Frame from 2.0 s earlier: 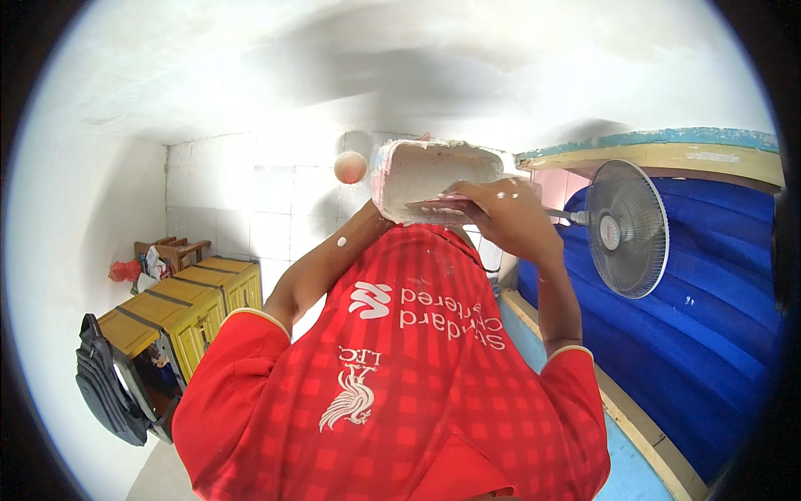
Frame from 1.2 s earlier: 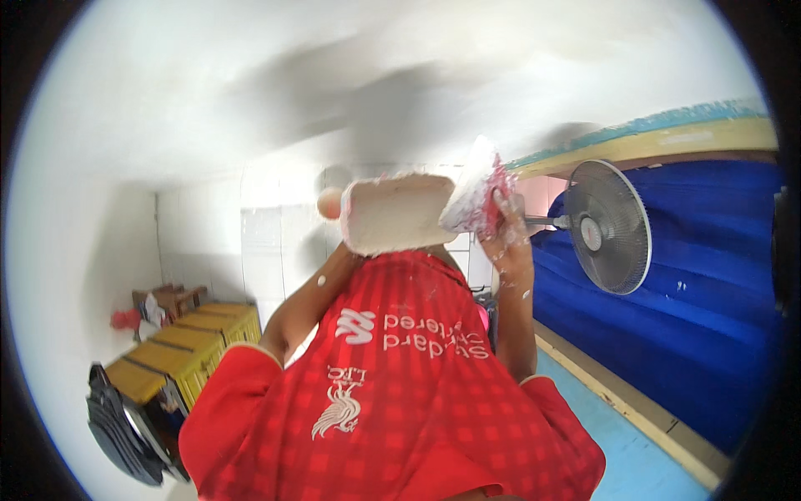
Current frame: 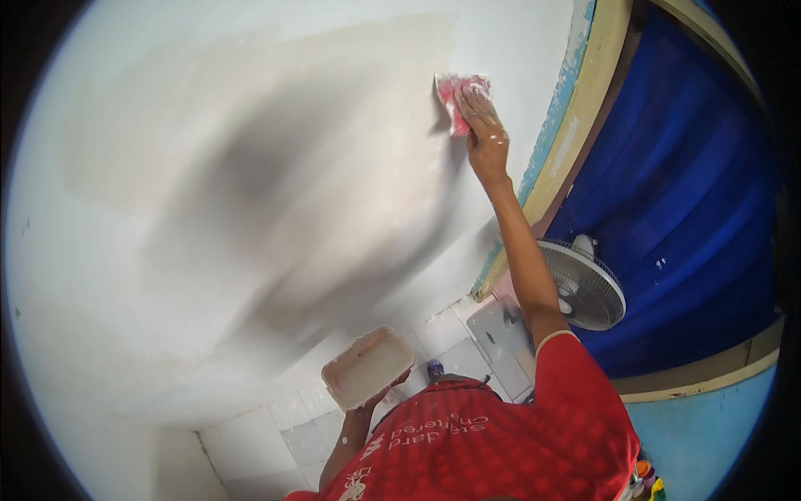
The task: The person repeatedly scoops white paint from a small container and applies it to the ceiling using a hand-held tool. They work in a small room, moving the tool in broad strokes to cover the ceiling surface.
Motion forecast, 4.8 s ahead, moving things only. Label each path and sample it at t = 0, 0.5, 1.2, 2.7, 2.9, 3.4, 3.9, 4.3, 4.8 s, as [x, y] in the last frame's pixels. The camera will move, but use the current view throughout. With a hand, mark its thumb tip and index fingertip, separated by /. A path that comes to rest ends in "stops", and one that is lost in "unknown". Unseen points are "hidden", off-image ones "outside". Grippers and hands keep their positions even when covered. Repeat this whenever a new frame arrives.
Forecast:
rectangular plastic paint container: [368, 369] [374, 345] [388, 344] hidden hidden [378, 375] [389, 384] [387, 392] [374, 402]
red plastic paint scraper: [462, 100] [489, 151] [426, 210] [436, 150] [388, 214] [384, 215] [399, 382] [392, 413] [387, 408]
left hand: [369, 353]/[379, 340] [402, 339]/[394, 317] [398, 331]/[401, 316] unknown
right hand: [472, 124]/[462, 98] [490, 162]/[490, 145] [425, 214]/[423, 204] [439, 172]/[447, 147] [412, 225]/[405, 203] [397, 229]/[389, 210] [412, 380]/[395, 373] [402, 413]/[387, 408] [398, 410]/[385, 408]

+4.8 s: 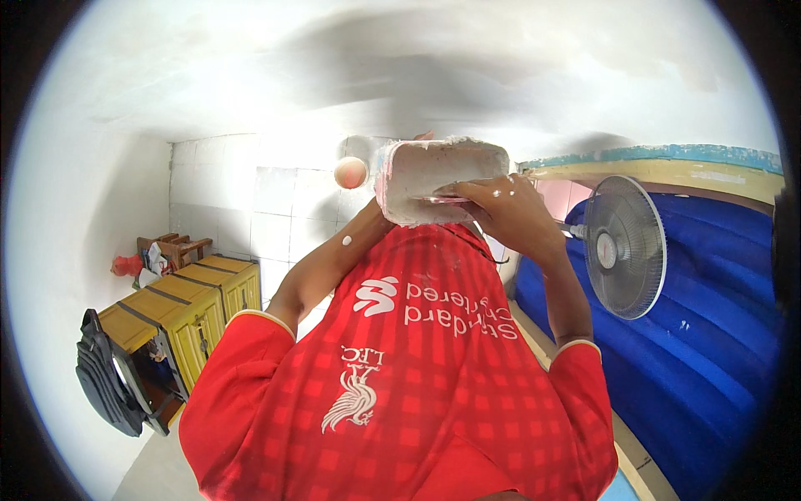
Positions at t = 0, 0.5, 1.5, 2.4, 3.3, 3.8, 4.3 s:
rectangular plastic paint container: [441, 182] [443, 179] [416, 166] [401, 156] [412, 163] [408, 161] [404, 167]
red plastic paint scraper: [447, 199] [517, 184] [576, 115] [637, 138] [577, 100] [641, 76] [529, 57]
left hand: [461, 181]/[467, 169] [454, 171]/[460, 163] [434, 171]/[436, 152] [433, 167]/[436, 138] [436, 172]/[438, 146] [440, 171]/[443, 145] [424, 170]/[427, 146]
right hand: [456, 210]/[443, 198] [532, 183]/[528, 168] [583, 122]/[582, 119] [635, 137]/[635, 134] [584, 103]/[581, 101] [658, 90]/[652, 80] [522, 77]/[548, 62]

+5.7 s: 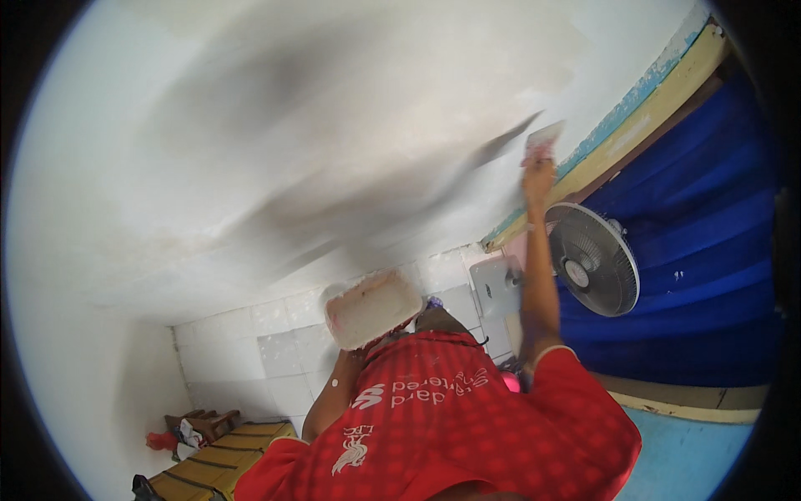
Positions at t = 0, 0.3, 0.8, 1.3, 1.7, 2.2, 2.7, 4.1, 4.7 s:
rectangular plastic paint container: [373, 309] [368, 311] [382, 299] [393, 306] [399, 302] [401, 297] [400, 297] [379, 290] [408, 271]
red plastic paint scraper: [542, 144] [362, 200] [404, 280] [399, 319] [400, 310] [395, 321] [398, 312] [499, 206] [610, 28]
left hand: [377, 309]/[376, 289] [374, 309]/[373, 289] [386, 296]/[388, 269] [420, 314]/[417, 275] [388, 277]/[405, 269] [375, 267]/[405, 262] [377, 270]/[404, 265] [399, 288]/[400, 267] [440, 276]/[432, 246]
right hand: [526, 148]/[533, 140] [373, 210]/[374, 196] [418, 278]/[411, 264] [416, 313]/[405, 307] [413, 315]/[402, 309] [411, 319]/[402, 312] [411, 306]/[399, 302] [508, 218]/[507, 208] [610, 52]/[616, 31]

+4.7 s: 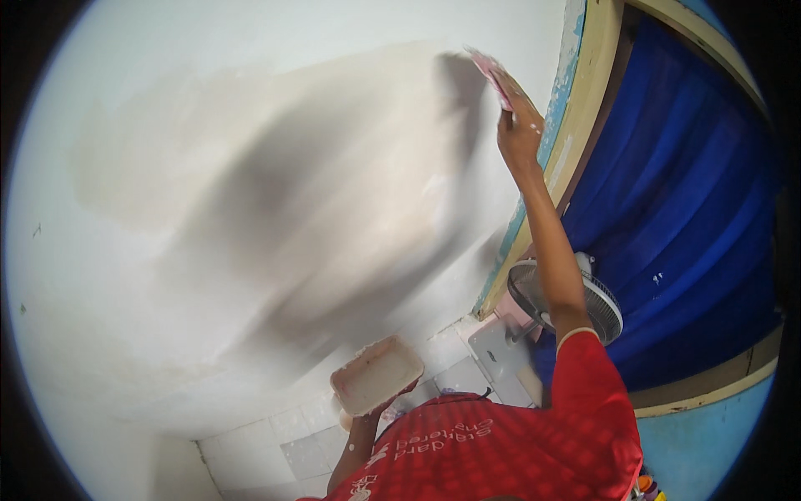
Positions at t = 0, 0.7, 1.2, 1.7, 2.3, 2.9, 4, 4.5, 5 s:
rectangular plastic paint container: [377, 376] [394, 369] [412, 370] [407, 373] [415, 379] [421, 373] [408, 383] [409, 381] [404, 376]
red plastic paint scraper: [491, 78] [479, 130] [467, 95] [522, 94] [468, 152] [465, 142] [452, 234] [466, 142] [439, 217]
left hand: [405, 374]/[396, 348] [425, 364]/[415, 341] [407, 359]/[415, 340] [392, 359]/[412, 345] [424, 369]/[428, 349] [430, 362]/[435, 345] [385, 373]/[407, 356] [425, 374]/[421, 352] [415, 366]/[418, 345]
right hand: [501, 103]/[496, 77] [510, 150]/[492, 126] [482, 119]/[462, 92] [527, 106]/[524, 89] [474, 156]/[469, 155] [472, 166]/[462, 140] [463, 233]/[455, 229] [468, 166]/[462, 143] [460, 229]/[447, 209]

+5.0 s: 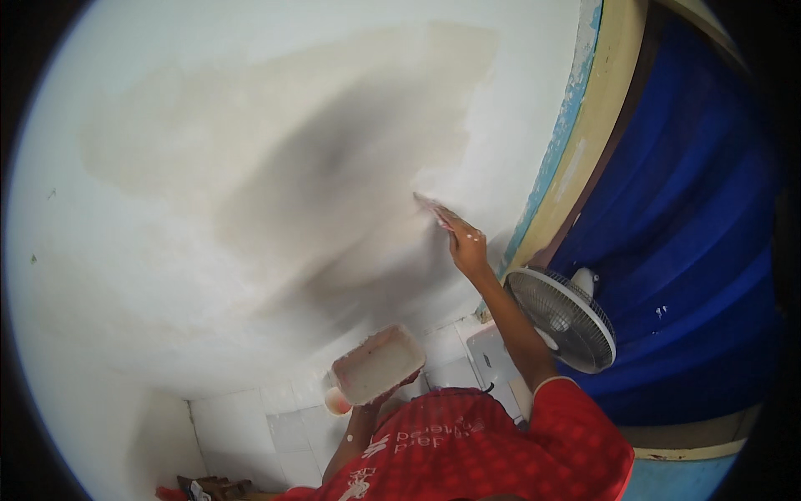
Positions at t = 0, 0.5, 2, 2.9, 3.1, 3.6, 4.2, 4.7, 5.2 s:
rectangular plastic paint container: [378, 366] [388, 374] [404, 371] [396, 370] [398, 370] [395, 362] [396, 364] [408, 360] [393, 353]
red plastic paint scraper: [436, 212] [393, 187] [411, 386] [410, 348] [409, 353] [399, 378] [407, 379] [411, 334] [419, 316]
left hand: [389, 357]/[398, 338] [393, 367]/[404, 345] [394, 360]/[402, 349] [351, 338]/[381, 316] [353, 336]/[385, 316] [354, 335]/[394, 317] [399, 357]/[399, 337] [371, 343]/[395, 337] [373, 343]/[389, 331]
right hand: [457, 227]/[444, 205] [407, 211]/[404, 191] [422, 382]/[409, 379] [436, 346]/[417, 336] [431, 355]/[407, 345] [419, 374]/[393, 376] [418, 373]/[405, 370] [417, 328]/[411, 323] [425, 312]/[422, 310]

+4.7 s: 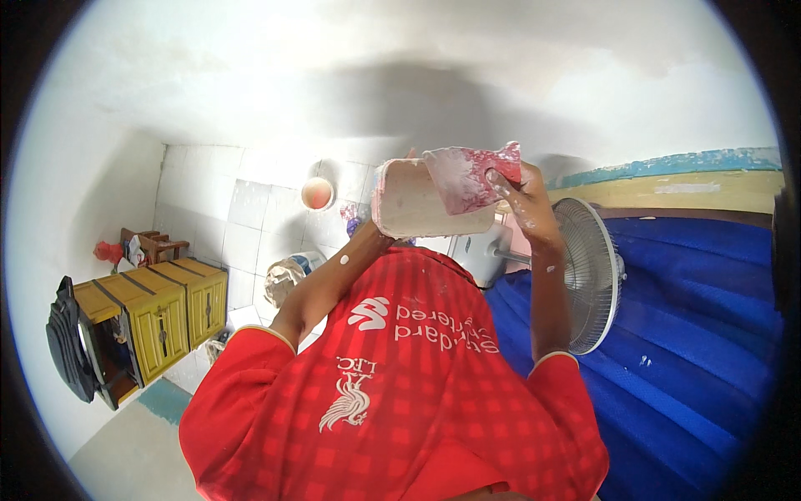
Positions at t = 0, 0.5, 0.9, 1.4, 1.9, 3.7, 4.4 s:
rectangular plastic paint container: [429, 198] [425, 181] [423, 184] [415, 178] [416, 178] [395, 185] [405, 187]
red plastic paint scraper: [473, 175] [491, 164] [506, 161] [699, 143] [629, 85] [515, 115] [501, 87]
left hand: [404, 156]/[432, 166] [413, 156]/[435, 156] [411, 156]/[442, 149] [406, 146]/[439, 148] [411, 151]/[440, 149] [395, 166]/[421, 159] [401, 174]/[425, 164]
right hand: [487, 175]/[480, 165] [505, 166]/[498, 161] [524, 175]/[519, 158] [697, 150]/[699, 144] [617, 104]/[625, 78] [514, 132]/[518, 114] [504, 99]/[504, 90]

